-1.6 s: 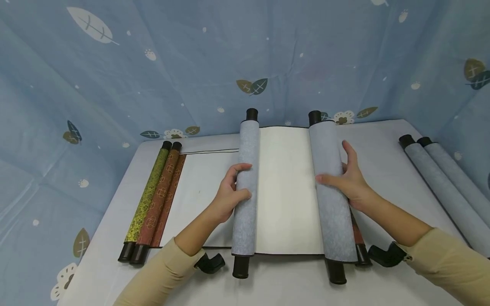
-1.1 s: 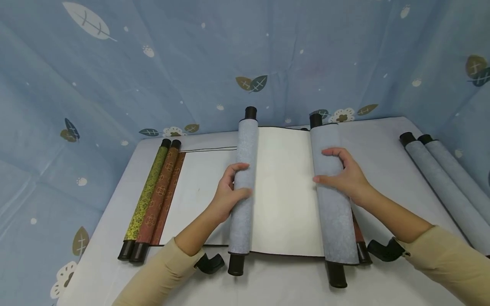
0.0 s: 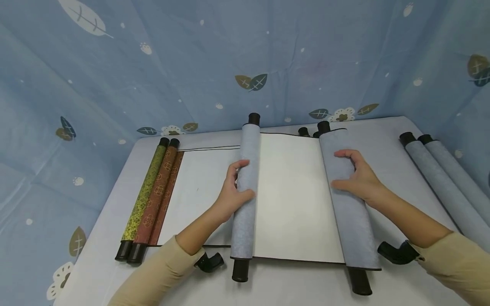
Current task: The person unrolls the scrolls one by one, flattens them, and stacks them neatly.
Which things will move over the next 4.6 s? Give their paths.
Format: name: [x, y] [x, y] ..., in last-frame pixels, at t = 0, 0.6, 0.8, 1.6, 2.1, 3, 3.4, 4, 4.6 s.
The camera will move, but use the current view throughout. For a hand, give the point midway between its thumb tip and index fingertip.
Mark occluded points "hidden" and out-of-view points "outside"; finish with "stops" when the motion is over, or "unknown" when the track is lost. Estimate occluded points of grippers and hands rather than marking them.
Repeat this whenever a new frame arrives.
light blue scroll with black ends: [296, 197] [300, 205] [300, 205] [304, 207] [301, 205] [299, 208] [299, 208] [300, 209] [293, 202]
left hand: [249, 177] [250, 185] [251, 186] [249, 186] [248, 186] [244, 188] [242, 189] [237, 191] [230, 185]
right hand: [334, 169] [334, 176] [331, 178] [345, 178] [342, 175] [343, 179] [345, 178] [348, 177] [342, 169]

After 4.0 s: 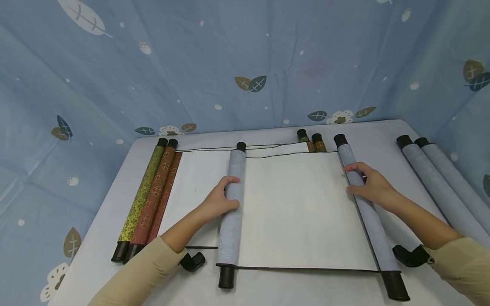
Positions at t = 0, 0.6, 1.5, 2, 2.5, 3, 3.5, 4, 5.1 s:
light blue scroll with black ends: [298, 210] [291, 203] [291, 203] [288, 203] [286, 203] [283, 203] [280, 203] [278, 204] [275, 203]
left hand: [235, 192] [228, 186] [233, 197] [220, 196] [219, 194] [216, 195] [207, 194] [201, 193] [190, 194]
right hand: [346, 179] [340, 170] [338, 175] [342, 177] [346, 178] [346, 180] [350, 179] [354, 181] [354, 185]

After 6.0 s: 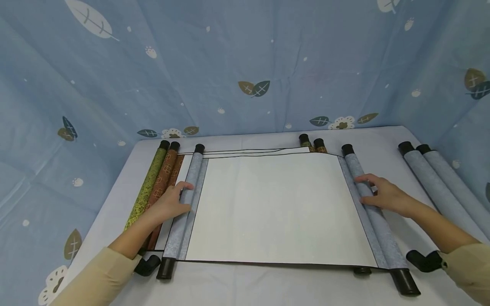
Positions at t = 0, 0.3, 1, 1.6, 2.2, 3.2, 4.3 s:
light blue scroll with black ends: [276, 208] [276, 209] [275, 210] [267, 205] [260, 203] stops
left hand: [188, 198] [186, 198] [184, 198] [176, 196] [174, 194] [178, 194] [261, 185]
right hand: [357, 191] [358, 191] [359, 190] [353, 184] [343, 181] [359, 177] [414, 180]

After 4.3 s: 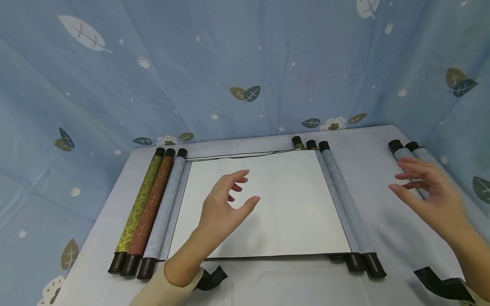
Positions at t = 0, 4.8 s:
light blue scroll with black ends: [429, 168] [411, 214]
right hand: [398, 177] [420, 205]

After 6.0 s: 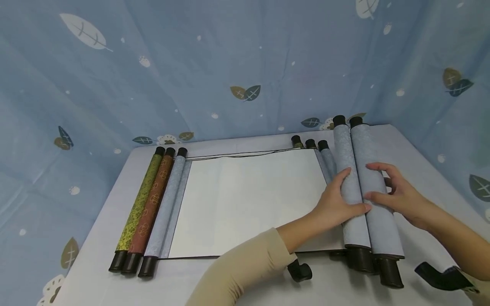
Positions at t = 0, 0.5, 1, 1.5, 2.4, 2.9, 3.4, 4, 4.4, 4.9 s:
light blue scroll with black ends: [363, 193] [328, 186] [291, 187] [272, 197] [267, 205] [265, 206] stops
left hand: [362, 186] [325, 180] [285, 184] [266, 195] [261, 206] [252, 207] [239, 208] [239, 210] [233, 210] [229, 209]
right hand: [369, 180] [332, 174] [295, 178] [275, 190] [270, 205] [275, 208] [283, 204] [284, 206] [289, 205] [290, 204]

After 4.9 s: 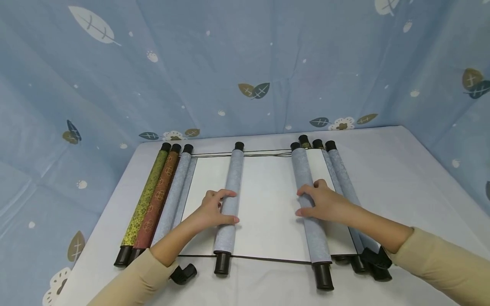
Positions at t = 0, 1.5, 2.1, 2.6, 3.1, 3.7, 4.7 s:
left hand: [234, 209] [223, 206] [219, 204] [218, 203] [212, 202] [209, 204] [202, 201]
right hand: [297, 205] [315, 200] [321, 196] [325, 197] [329, 197] [333, 200] [347, 197]

